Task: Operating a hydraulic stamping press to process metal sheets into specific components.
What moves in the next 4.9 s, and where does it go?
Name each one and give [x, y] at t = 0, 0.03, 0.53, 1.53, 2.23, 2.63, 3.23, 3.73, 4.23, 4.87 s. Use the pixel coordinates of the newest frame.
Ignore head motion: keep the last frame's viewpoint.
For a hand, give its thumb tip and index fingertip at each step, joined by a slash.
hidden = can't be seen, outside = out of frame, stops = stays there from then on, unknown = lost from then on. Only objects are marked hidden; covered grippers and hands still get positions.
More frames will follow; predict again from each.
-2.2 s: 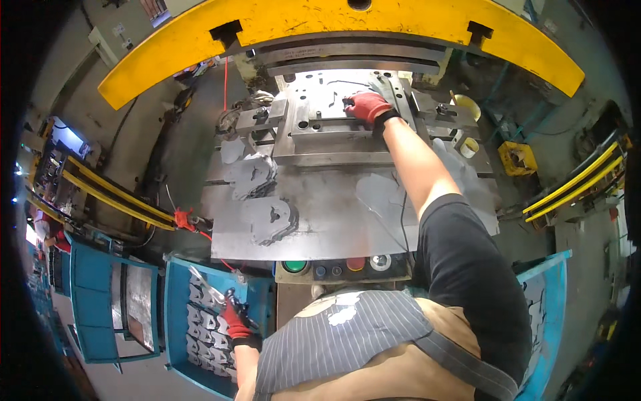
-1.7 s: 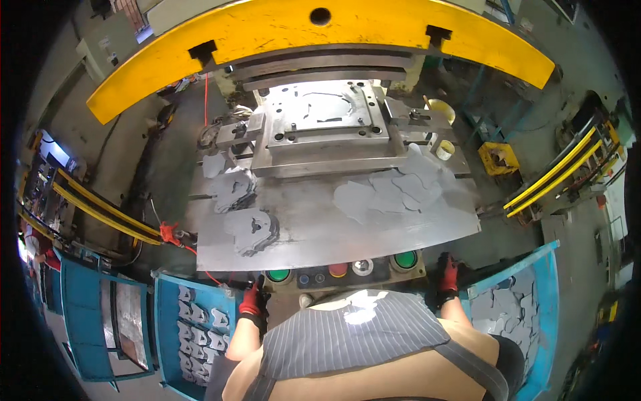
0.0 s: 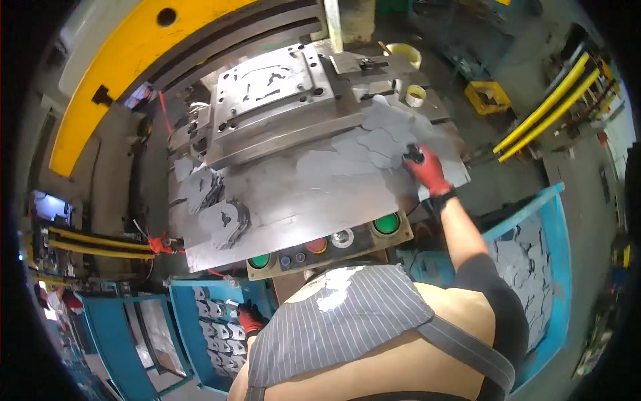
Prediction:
metal tongs: [229, 304] [230, 301] [200, 302] [254, 96] [222, 238] [215, 242] [232, 237] [214, 261] [217, 231] [222, 272]
flat grey metal blank: [268, 82] [268, 82] [268, 82] [275, 79] [223, 216] stops
flat grey metal blank: hidden hidden [384, 117] [376, 177] [377, 174] [377, 172] [299, 92] [282, 74] stops
left hand: [255, 302]/[252, 299] [254, 304]/[251, 301] [221, 311]/[222, 308] [255, 94]/[261, 102] [233, 255]/[237, 252] [228, 259]/[236, 250] [243, 257]/[253, 249] [231, 279]/[236, 276] [233, 257]/[235, 254] [241, 264]/[250, 260]
right hand: [407, 162]/[416, 146] [401, 154]/[410, 134] [394, 127]/[402, 101] [386, 183]/[385, 180] [393, 186]/[390, 180] [391, 187]/[391, 179] [325, 98]/[324, 99] [291, 70]/[299, 62] [289, 74]/[285, 61] [413, 226]/[410, 219]

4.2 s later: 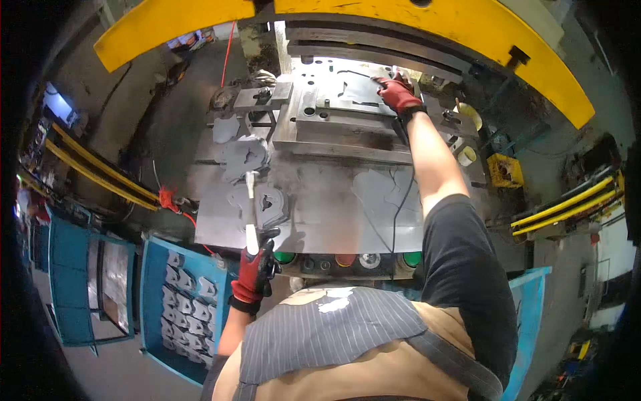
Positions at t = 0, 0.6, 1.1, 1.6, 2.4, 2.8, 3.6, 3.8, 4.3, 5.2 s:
metal tongs: [251, 216] [224, 257] hidden hidden [187, 278] [196, 211] [346, 92] [341, 103] [260, 233] [269, 223]
flat grey metal blank: [361, 88] [359, 88] [359, 88] [359, 88] [359, 88] [359, 88] [367, 86] [354, 83] [260, 206] [260, 207]
flat grey metal blank: hidden hidden hidden hidden hidden [403, 191] [398, 214] [404, 210] [409, 216] [392, 103]
left hand: [262, 249]/[263, 246] [247, 254]/[256, 253] [265, 247]/[267, 247] [263, 249]/[264, 246] [204, 284]/[206, 279] [223, 246]/[223, 236] [347, 102]/[347, 111] [339, 126]/[341, 131] [266, 253]/[265, 249] [278, 251]/[287, 243]
right hand: [378, 91]/[376, 77] [424, 266]/[422, 259] [410, 258]/[411, 252] [406, 256]/[410, 251] [432, 196]/[448, 176] [449, 201]/[450, 196] [422, 222]/[412, 215] [418, 233]/[415, 226] [427, 220]/[415, 217] [418, 120]/[413, 112]

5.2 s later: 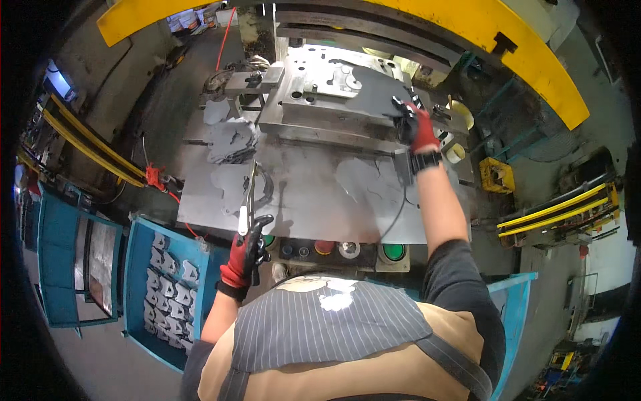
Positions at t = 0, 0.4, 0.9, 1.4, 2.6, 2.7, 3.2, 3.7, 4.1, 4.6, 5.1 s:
metal tongs: [247, 204] [209, 215] [208, 199] [199, 245] hidden hidden [165, 242] [153, 182] [316, 97] [344, 78] [248, 194]
flat grey metal blank: [379, 92] [362, 74] [347, 78] [349, 77] [349, 77] [349, 77] [349, 77] [349, 77] [349, 77] [360, 79] [257, 162]
flat grey metal blank: hidden hidden hidden hidden [419, 185] [419, 185] [423, 184] [439, 226] [444, 230] [420, 226] [411, 211]
left hand: [255, 231]/[265, 224] [223, 245]/[230, 236] [224, 232]/[228, 221] [210, 255]/[217, 254] [244, 242]/[242, 237] [241, 243]/[240, 239] [188, 244]/[186, 243] [181, 207]/[182, 200] [303, 118]/[309, 121] [343, 88]/[343, 96] [254, 223]/[260, 223]
right hand: [404, 110]/[400, 102] [378, 72]/[385, 73] [364, 83]/[365, 70] [434, 256]/[434, 252] [397, 252]/[399, 248] [413, 254]/[419, 253] [398, 199]/[411, 185] [444, 234]/[446, 241] [449, 253]/[447, 246] [425, 253]/[427, 245] [424, 234]/[425, 223]

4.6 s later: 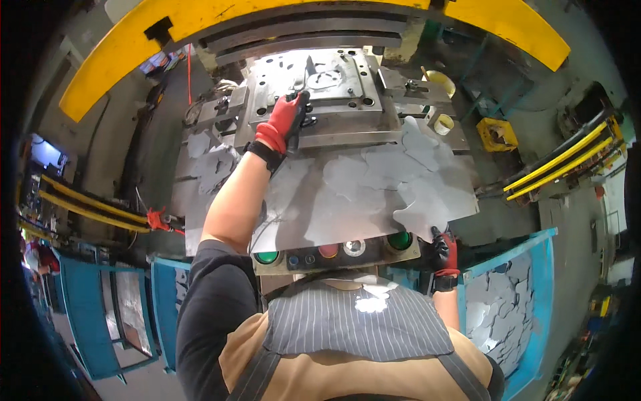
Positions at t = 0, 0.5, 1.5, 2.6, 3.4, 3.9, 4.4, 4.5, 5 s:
metal tongs: [303, 80] [237, 220] [233, 231] [167, 258] hidden hidden [215, 284] [201, 295] [195, 284]
flat grey metal blank: [322, 76] [238, 187] [234, 214] stops
flat grey metal blank: [423, 209] [408, 197] [320, 67] [313, 77] stops
left hand: [304, 91]/[308, 99] [248, 246]/[255, 245] [246, 254]/[257, 242] [191, 270]/[192, 265] [254, 252]/[256, 248] [252, 249]/[254, 248] [234, 283]/[232, 278] [225, 287]/[222, 284] [214, 285]/[209, 280]
right hand: [433, 235]/[434, 227] [426, 218]/[425, 206] [347, 67]/[345, 64] [426, 114]/[426, 103] [406, 239]/[401, 236] [398, 239]/[401, 233] [413, 222]/[416, 215] [393, 196]/[400, 183] [405, 206]/[422, 183]

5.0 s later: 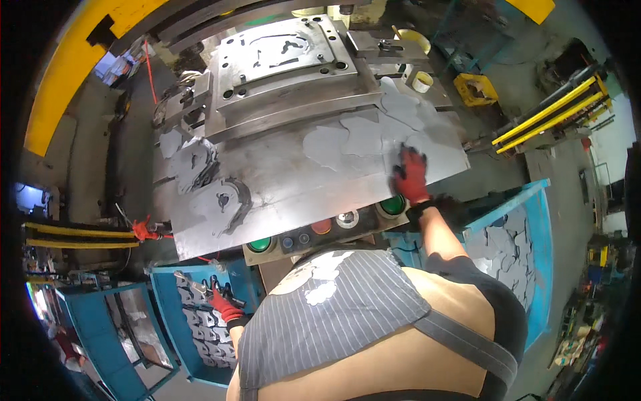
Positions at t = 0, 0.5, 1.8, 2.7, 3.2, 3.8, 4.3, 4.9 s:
metal tongs: [194, 286] [178, 191] [226, 215] [196, 238] [198, 257] [164, 254] [213, 266] hidden
flat grey metal blank: [280, 49] [280, 49] [224, 183] [218, 205] stops
flat grey metal blank: [406, 155] [437, 170] [420, 154] [314, 72] [276, 52] stops
left hand: [213, 282]/[207, 279] [203, 222]/[202, 212] [245, 237]/[248, 234] [223, 261]/[226, 245] [218, 276]/[223, 275] [191, 263]/[192, 254] [232, 249]/[239, 243] [247, 238]/[248, 235]
right hand: [394, 169]/[409, 144] [443, 186]/[442, 185] [443, 174]/[439, 170] [361, 67]/[356, 66] [293, 44]/[305, 32] [349, 48]/[353, 30] [409, 205]/[405, 200] [394, 203]/[394, 205]

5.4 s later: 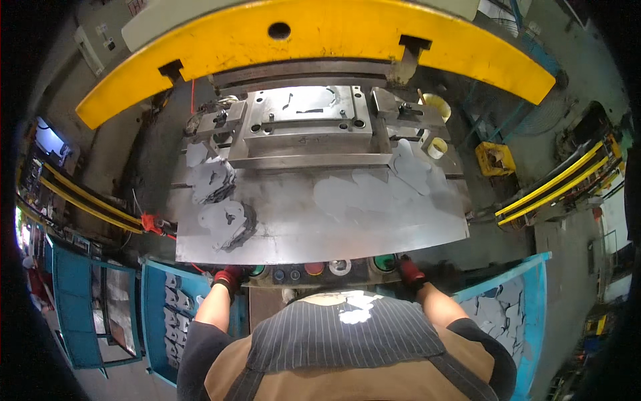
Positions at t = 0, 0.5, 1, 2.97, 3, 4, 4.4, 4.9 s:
metal tongs: hidden hidden [184, 292] [209, 193] [205, 195] [206, 214] [179, 241] [187, 232]
flat grey metal blank: [311, 99] [311, 99] [311, 99] [213, 174] [209, 177] [222, 221] stops
flat grey metal blank: [335, 195] [335, 195] [334, 196] [408, 224] [405, 222] [330, 99] [311, 95] [317, 97]
left hand: [245, 260]/[247, 258] [244, 262]/[246, 259] [202, 288]/[197, 287] [214, 210]/[220, 209] [209, 211]/[214, 211] [217, 239]/[228, 235] [195, 259]/[203, 254] [201, 254]/[207, 249]
right hand: [392, 262]/[390, 261] [393, 266]/[395, 262] [324, 214]/[341, 189] [419, 249]/[415, 242] [418, 246]/[414, 239] [347, 113]/[348, 101] [317, 97]/[333, 90] [325, 95]/[340, 85]

